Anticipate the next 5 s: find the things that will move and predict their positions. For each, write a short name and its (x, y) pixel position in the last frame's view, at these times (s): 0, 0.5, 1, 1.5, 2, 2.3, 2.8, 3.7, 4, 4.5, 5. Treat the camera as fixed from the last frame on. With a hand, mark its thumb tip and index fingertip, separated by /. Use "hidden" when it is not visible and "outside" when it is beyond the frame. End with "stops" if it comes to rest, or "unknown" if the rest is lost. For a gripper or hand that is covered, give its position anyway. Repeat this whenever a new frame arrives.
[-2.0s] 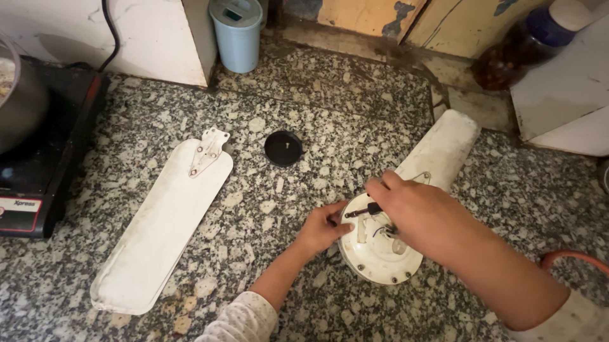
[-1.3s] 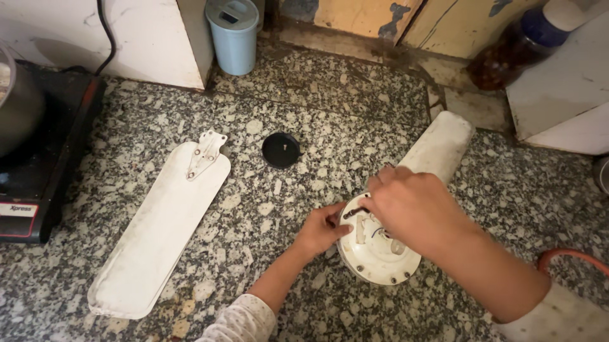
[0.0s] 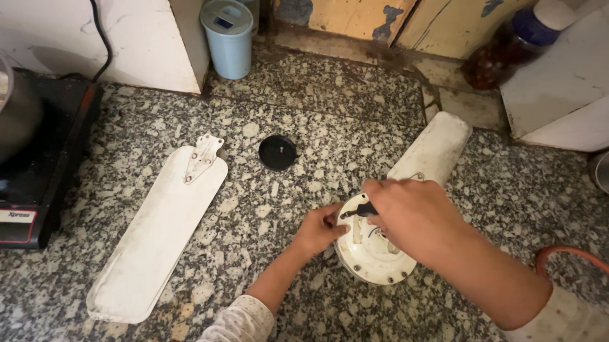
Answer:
left hand: (348, 230)/(344, 207) (347, 230)/(344, 206) (348, 230)/(344, 206) (347, 230)/(343, 206) (348, 231)/(345, 206) (352, 226)/(350, 204) (352, 221)/(356, 211) (353, 218)/(356, 212) (352, 218)/(356, 210) (347, 227)/(342, 206) (345, 232)/(342, 216)
right hand: (374, 224)/(376, 194) (366, 213)/(379, 195) (370, 209)/(373, 188) (383, 221)/(383, 198) (357, 204)/(387, 208) (363, 203)/(396, 218) (361, 217)/(387, 209) (360, 218)/(384, 208) (369, 215)/(362, 195) (387, 222)/(375, 212) (385, 223)/(389, 218)

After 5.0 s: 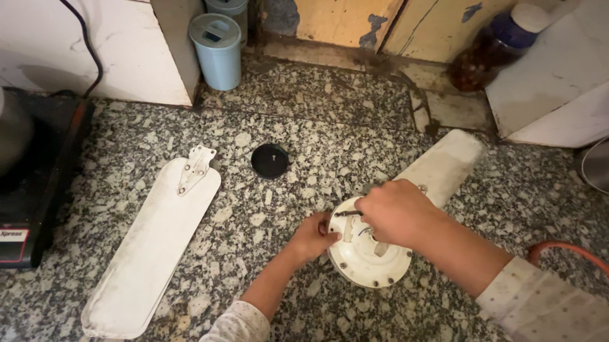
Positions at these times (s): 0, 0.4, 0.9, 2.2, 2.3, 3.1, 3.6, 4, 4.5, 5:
black-handled screwdriver: (358, 213) (361, 212) (369, 209) (322, 251) (324, 252) (347, 263) (349, 275) (353, 270) (371, 262) (385, 236)
small metal screw: (273, 158) (273, 158) (273, 158) (350, 202) (347, 205) (344, 212) (349, 210) (347, 207) stops
left hand: (338, 237)/(334, 222) (338, 235)/(337, 219) (331, 228)/(328, 213) (328, 203)/(331, 197) (331, 211)/(333, 203) (331, 224)/(336, 215) (331, 227)/(333, 219) (327, 216)/(335, 213) (337, 214)/(341, 205) (335, 211)/(338, 204)
right hand: (375, 226)/(378, 221) (365, 218)/(370, 218) (369, 218)/(369, 208) (320, 257)/(316, 239) (321, 255)/(317, 239) (351, 274)/(349, 251) (351, 286)/(348, 265) (355, 278)/(354, 258) (373, 270)/(377, 253) (388, 246)/(390, 230)

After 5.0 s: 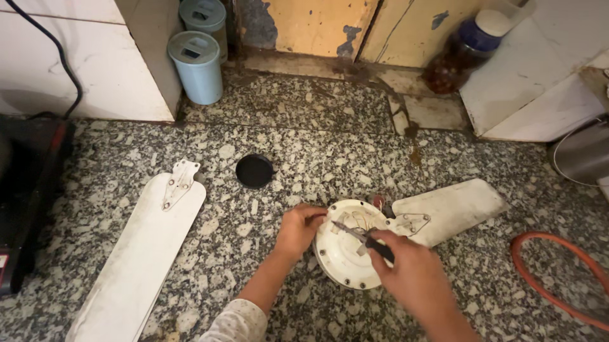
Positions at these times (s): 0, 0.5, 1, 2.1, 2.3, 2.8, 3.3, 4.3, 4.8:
black-handled screwdriver: (367, 241) (353, 224) (350, 220) (337, 210) (331, 209) (337, 198) (337, 192) (343, 191) (343, 192)
left hand: (321, 219)/(323, 212) (323, 222)/(325, 212) (321, 223)/(326, 214) (324, 225)/(329, 214) (329, 226)/(329, 213) (330, 225)/(331, 212) (335, 214)/(338, 194) stops
right hand: (371, 251)/(372, 234) (361, 235)/(355, 219) (367, 231)/(352, 216) (346, 216)/(337, 193) (336, 205)/(354, 202) (330, 206)/(357, 199) (330, 207)/(342, 193) (340, 202)/(361, 195) (330, 205)/(342, 187)

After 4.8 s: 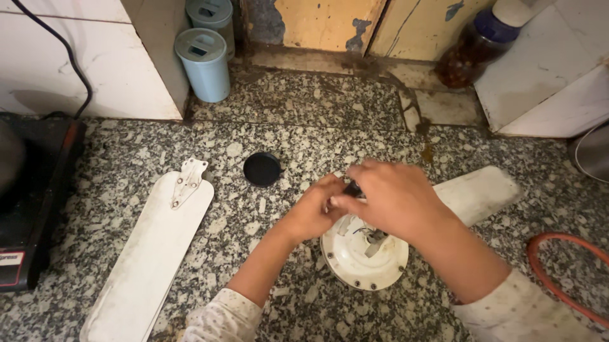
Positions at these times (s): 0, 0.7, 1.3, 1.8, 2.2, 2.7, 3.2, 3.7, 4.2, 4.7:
black-handled screwdriver: (351, 190) (349, 201) (346, 215) (342, 225) (345, 224) (347, 219) (347, 223) (349, 231) stops
left hand: (347, 212)/(348, 196) (349, 215)/(351, 193) (337, 250)/(329, 195) (334, 255)/(331, 209) stops
right hand: (338, 204)/(350, 186) (350, 197)/(371, 196) (342, 204)/(361, 201) (343, 220)/(354, 204) (347, 222)/(358, 203) (357, 220)/(357, 202) (350, 226)/(365, 208) (354, 240)/(363, 209) (366, 239)/(358, 213) (368, 237)/(355, 216)

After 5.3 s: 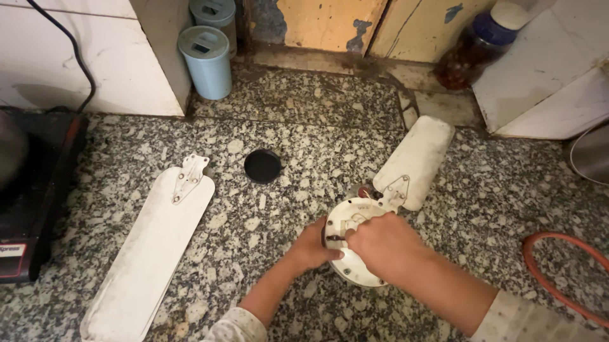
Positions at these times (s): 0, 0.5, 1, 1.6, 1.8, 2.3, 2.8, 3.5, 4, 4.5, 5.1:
black-handled screwdriver: (345, 238) (356, 239) (379, 224) (391, 224) (389, 222) (389, 219) (375, 229) (359, 229) (349, 227) (357, 228) (357, 227)
left hand: (340, 254)/(336, 221) (341, 256)/(338, 223) (355, 275)/(325, 230) (363, 281)/(353, 258) (331, 254)/(321, 253) (303, 288)/(305, 215) (296, 283)/(309, 210) stops
right hand: (370, 248)/(363, 245) (361, 246)/(366, 248) (385, 231)/(386, 227) (397, 226)/(399, 221) (392, 229)/(397, 227) (391, 227)/(396, 220) (380, 242)/(377, 232) (359, 229)/(379, 231) (371, 230)/(373, 231) (355, 234)/(371, 226) (361, 227)/(377, 229)

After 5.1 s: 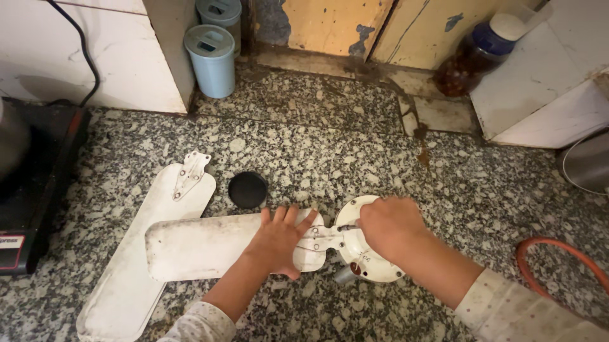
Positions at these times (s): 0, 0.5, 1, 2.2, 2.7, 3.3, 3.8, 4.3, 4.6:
left hand: (292, 279)/(311, 209) (289, 279)/(309, 210) (290, 279)/(309, 210) (292, 283)/(306, 211) (326, 242)/(331, 211) (333, 234)/(337, 233) (330, 235)/(333, 233) (334, 234)/(334, 232) (328, 237)/(335, 234)
right hand: (361, 227)/(377, 228) (363, 234)/(369, 215) (359, 227)/(376, 230) (370, 232)/(364, 216) (361, 240)/(370, 223) (363, 232)/(367, 220) (358, 235)/(372, 228) (361, 235)/(370, 224) (366, 232)/(374, 229)

